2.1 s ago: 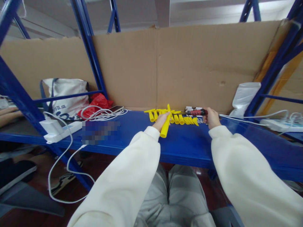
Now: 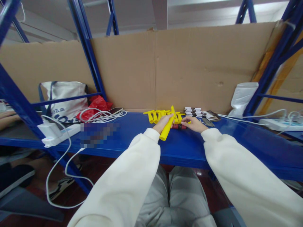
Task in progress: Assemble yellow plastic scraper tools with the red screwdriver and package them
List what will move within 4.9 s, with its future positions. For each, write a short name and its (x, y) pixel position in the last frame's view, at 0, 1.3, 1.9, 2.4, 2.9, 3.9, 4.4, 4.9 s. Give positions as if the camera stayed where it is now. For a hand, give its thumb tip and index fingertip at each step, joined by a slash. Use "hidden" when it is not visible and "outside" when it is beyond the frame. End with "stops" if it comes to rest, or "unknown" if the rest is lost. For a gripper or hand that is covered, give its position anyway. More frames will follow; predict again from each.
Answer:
yellow plastic scraper: (169, 125) (170, 125) (167, 124) (167, 124) (168, 124) (198, 122) (188, 121) (169, 125)
left hand: (174, 112)/(175, 117) (177, 114)/(177, 119) (171, 110)/(172, 115) (171, 111)/(173, 114) (175, 114)/(174, 115) (201, 116)/(202, 115) (194, 116)/(194, 113) (176, 119)/(172, 111)
right hand: (179, 124)/(182, 123) (183, 119)/(185, 120) (207, 121)/(205, 122) (205, 122)/(203, 123) (199, 117)/(198, 119) (207, 115)/(204, 116) (204, 123)/(200, 122) unknown

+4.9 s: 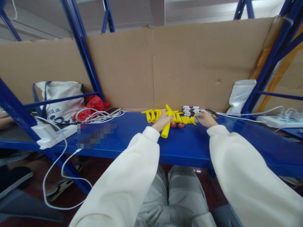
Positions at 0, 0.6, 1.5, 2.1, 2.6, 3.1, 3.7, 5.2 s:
red and black screwdriver: (174, 125) (174, 125) (176, 125) (184, 117) (190, 110) stops
left hand: (174, 118)/(170, 110) (172, 123)/(179, 112) (171, 120)/(170, 111) (171, 118)/(167, 110) (171, 115)/(165, 110) (173, 117)/(170, 112) (175, 117)/(170, 112) (171, 119)/(167, 111)

